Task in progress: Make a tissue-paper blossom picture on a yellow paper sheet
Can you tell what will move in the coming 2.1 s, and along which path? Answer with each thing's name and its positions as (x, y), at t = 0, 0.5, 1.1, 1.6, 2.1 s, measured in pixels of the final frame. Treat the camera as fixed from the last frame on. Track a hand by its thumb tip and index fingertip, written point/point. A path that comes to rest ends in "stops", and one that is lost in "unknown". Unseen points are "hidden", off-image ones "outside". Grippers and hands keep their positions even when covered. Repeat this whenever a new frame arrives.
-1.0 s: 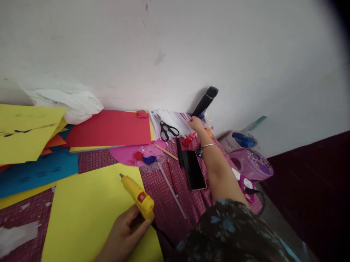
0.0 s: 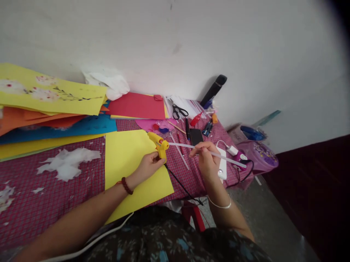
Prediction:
long translucent glue stick: (208, 152) (202, 162) (201, 162) (202, 168) (197, 146)
left hand: (167, 159)/(165, 160) (167, 159)/(165, 160) (168, 160)/(165, 161) (168, 160)/(166, 161) (165, 165)/(162, 173)
right hand: (204, 147)/(197, 147) (194, 156)/(189, 156) (187, 154)/(185, 154) (155, 155)/(155, 149) (158, 151)/(158, 148)

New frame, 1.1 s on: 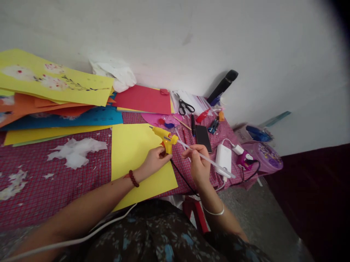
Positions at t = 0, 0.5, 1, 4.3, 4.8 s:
long translucent glue stick: (207, 159) (207, 165) (203, 142) hidden hidden
left hand: (173, 155)/(170, 156) (172, 155)/(170, 156) (169, 160)/(166, 168) unknown
right hand: (193, 150)/(190, 149) (160, 149)/(160, 143) (164, 145)/(163, 142) unknown

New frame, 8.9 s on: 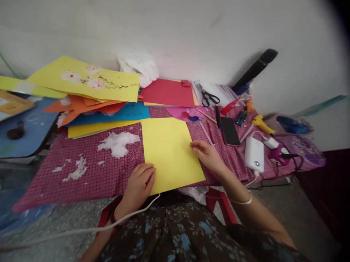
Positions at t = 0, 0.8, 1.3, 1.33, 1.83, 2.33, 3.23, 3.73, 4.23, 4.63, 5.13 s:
translucent glue stick: (206, 133) (206, 133) (206, 133) (206, 133) (206, 133) (206, 133) (210, 144) (246, 79) hidden hidden hidden
blank yellow paper sheet: (171, 151) (172, 159) stops
red pen: (211, 132) (209, 128) (219, 132) (221, 132) (216, 130) (216, 131) (214, 131) (214, 131) (214, 131) hidden hidden
wooden pencil: (207, 116) (207, 116) (207, 116) (207, 116) (207, 116) (205, 112) (213, 146) (250, 75) (240, 71) (205, 131) (196, 135)
left hand: (153, 173)/(157, 172) (150, 170)/(150, 166) (153, 171)/(153, 168) stops
right hand: (193, 149)/(190, 146) (213, 134)/(211, 135) (221, 134)/(216, 130) (223, 133)/(218, 131) (219, 137)/(214, 137) (208, 116)/(207, 114) (215, 150)/(218, 153) (249, 88)/(249, 92) (237, 79)/(236, 72) (208, 129)/(200, 127) (190, 137)/(193, 135)

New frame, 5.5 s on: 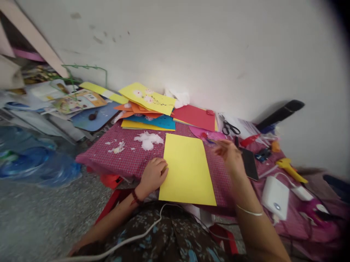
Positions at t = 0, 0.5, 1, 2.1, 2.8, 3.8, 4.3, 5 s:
wooden pencil: (221, 146) (208, 146) (215, 145) (217, 142) (215, 145) (203, 148) (204, 148) (212, 143)
small white tissue piece: hidden hidden hidden hidden (138, 134) (196, 151) (197, 151) (185, 152)
left hand: (165, 168)/(167, 168) (165, 168)/(166, 169) (167, 169)/(168, 168) (141, 156)/(140, 158) (141, 135)/(137, 137) (195, 153)/(194, 149) (199, 153)/(195, 153) (186, 153)/(184, 152)
right hand: (226, 142)/(216, 142) (213, 140)/(209, 145) (220, 139)/(215, 143) (221, 138)/(220, 143) (218, 141)/(217, 144) (197, 152)/(200, 153) (198, 152)/(202, 153) (215, 144)/(210, 145)

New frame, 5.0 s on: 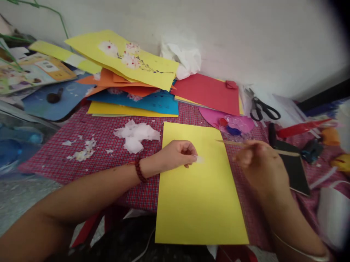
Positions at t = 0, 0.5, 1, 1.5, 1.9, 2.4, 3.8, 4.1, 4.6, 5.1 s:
blank yellow paper sheet: (197, 180) (198, 183) (193, 185) (190, 188) stops
wooden pencil: (257, 147) (255, 165) (249, 168) (248, 158) (243, 154) (243, 153) (212, 143) (212, 145) (221, 145) (215, 149)
small white tissue piece: (199, 159) (187, 133) (181, 130) (182, 134) (181, 131) (180, 132) (196, 147) (198, 148) (205, 144) (198, 146)
left hand: (200, 160)/(195, 158) (190, 136)/(184, 137) (187, 133)/(179, 132) (187, 134)/(180, 137) (183, 134)/(181, 131) (184, 133)/(180, 132) (196, 152)/(190, 148) (196, 149)/(193, 153) (192, 148)/(188, 144) (197, 150)/(192, 151)
right hand: (258, 146)/(245, 147) (250, 153)/(246, 169) (244, 155)/(240, 171) (248, 145)/(240, 156) (245, 146)/(237, 152) (245, 146)/(237, 151) (197, 148)/(204, 145) (197, 152)/(205, 148) (205, 144)/(212, 143) (199, 151)/(205, 148)

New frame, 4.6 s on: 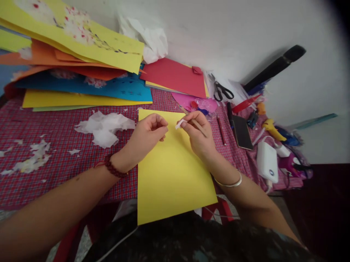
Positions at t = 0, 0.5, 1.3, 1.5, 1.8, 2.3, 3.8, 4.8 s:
wooden pencil: (194, 122) (190, 125) (189, 124) (188, 125) (189, 125) (187, 126) (215, 110) (209, 115)
small white tissue piece: (180, 124) (174, 125) (176, 127) (175, 128) (176, 127) (177, 130) (165, 122) (165, 120)
left hand: (169, 130)/(165, 126) (175, 129)/(170, 131) (175, 132)/(168, 124) (174, 132)/(170, 126) (173, 131)/(173, 123) (173, 130)/(175, 132) (165, 123)/(159, 123) (166, 123)/(160, 121)
right hand: (180, 123)/(186, 121) (176, 130)/(181, 127) (177, 128)/(182, 125) (175, 129)/(181, 126) (176, 129)/(181, 126) (175, 130)/(180, 127) (218, 97)/(212, 110) (211, 99)/(206, 110)

